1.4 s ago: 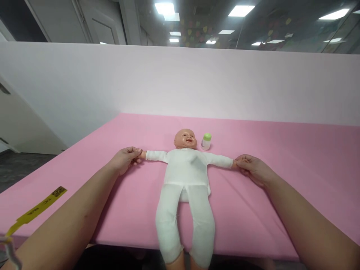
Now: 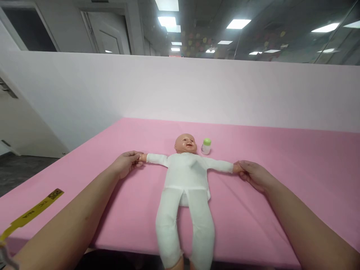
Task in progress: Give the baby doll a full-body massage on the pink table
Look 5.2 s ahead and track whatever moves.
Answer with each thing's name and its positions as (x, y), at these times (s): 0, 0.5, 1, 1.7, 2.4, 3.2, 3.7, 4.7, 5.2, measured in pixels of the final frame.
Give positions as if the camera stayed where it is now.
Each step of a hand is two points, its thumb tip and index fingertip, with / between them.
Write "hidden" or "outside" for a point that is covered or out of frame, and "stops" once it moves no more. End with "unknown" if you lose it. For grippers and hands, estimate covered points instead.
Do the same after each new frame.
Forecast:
baby doll in white outfit: (186, 176) (185, 177) (186, 176) (186, 176) (186, 176) (186, 176) (186, 176) (182, 168) (183, 168)
left hand: (142, 155)/(144, 155) (142, 159)/(143, 155) (142, 154)/(142, 156) (143, 157)/(141, 157) (142, 158)/(142, 151) (153, 150)/(151, 151) (160, 152)/(156, 148) (173, 160)/(177, 154) (152, 148)/(149, 147)
right hand: (239, 162)/(237, 168) (238, 172)/(235, 169) (239, 160)/(238, 168) (235, 168)/(238, 168) (238, 163)/(235, 160) (223, 154)/(224, 157) (219, 156)/(221, 147) (192, 163)/(185, 158) (219, 152)/(221, 148)

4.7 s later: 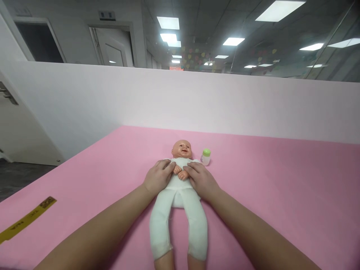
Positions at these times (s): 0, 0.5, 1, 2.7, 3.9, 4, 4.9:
left hand: (172, 170)/(176, 164) (150, 157)/(147, 156) (156, 157)/(153, 155) unknown
right hand: (191, 175)/(184, 169) (219, 163)/(221, 158) (214, 162)/(222, 152) (215, 164)/(223, 155) (218, 162)/(222, 158) (217, 164)/(220, 162) (199, 182)/(190, 178)

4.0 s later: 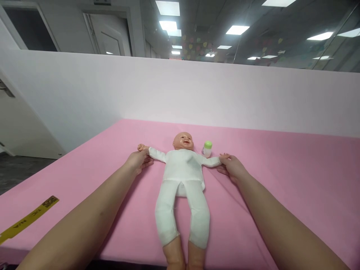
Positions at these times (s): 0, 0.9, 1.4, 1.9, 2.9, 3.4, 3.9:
left hand: (152, 149)/(151, 151) (172, 167)/(180, 164) (157, 149)/(156, 147) unknown
right hand: (218, 157)/(221, 154) (200, 174)/(192, 169) (220, 153)/(221, 152) (218, 155)/(224, 149) (202, 167)/(202, 156) (218, 157)/(223, 154) (215, 157)/(226, 145)

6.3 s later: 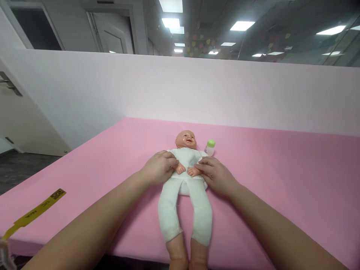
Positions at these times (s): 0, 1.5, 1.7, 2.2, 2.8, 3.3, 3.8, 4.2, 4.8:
left hand: (173, 168)/(179, 167) (158, 151)/(157, 145) (177, 201)/(178, 182) outside/(180, 234) (165, 249)/(144, 201) (164, 199)/(163, 169) (176, 171)/(174, 152) (166, 201)/(170, 169) (152, 252)/(163, 217)
right hand: (203, 172)/(194, 169) (222, 156)/(223, 152) (223, 155)/(223, 151) (221, 156)/(223, 151) (221, 155)/(224, 150) (205, 161)/(205, 148) (195, 169)/(189, 165) (204, 162)/(207, 150) (221, 156)/(226, 152)

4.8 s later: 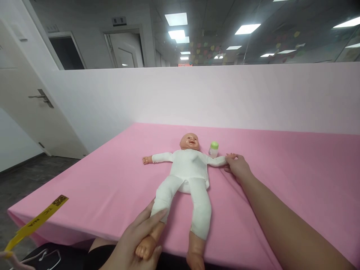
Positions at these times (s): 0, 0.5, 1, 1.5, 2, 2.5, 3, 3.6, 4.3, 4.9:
left hand: (157, 242)/(166, 210) (164, 214)/(170, 185) (176, 177)/(178, 159) (169, 197)/(173, 173) (157, 243)/(164, 209) (166, 215)/(172, 185) (177, 181)/(179, 161) (170, 191)/(174, 169) (159, 207)/(162, 181) (160, 206)/(163, 181)
right hand: (225, 158)/(231, 155) (210, 160)/(215, 146) (202, 169)/(193, 163) (210, 161)/(212, 150) (224, 157)/(228, 152) (210, 160)/(209, 150) (202, 168)/(195, 164) (211, 161)/(209, 155) (224, 159)/(225, 160) (216, 162)/(215, 156)

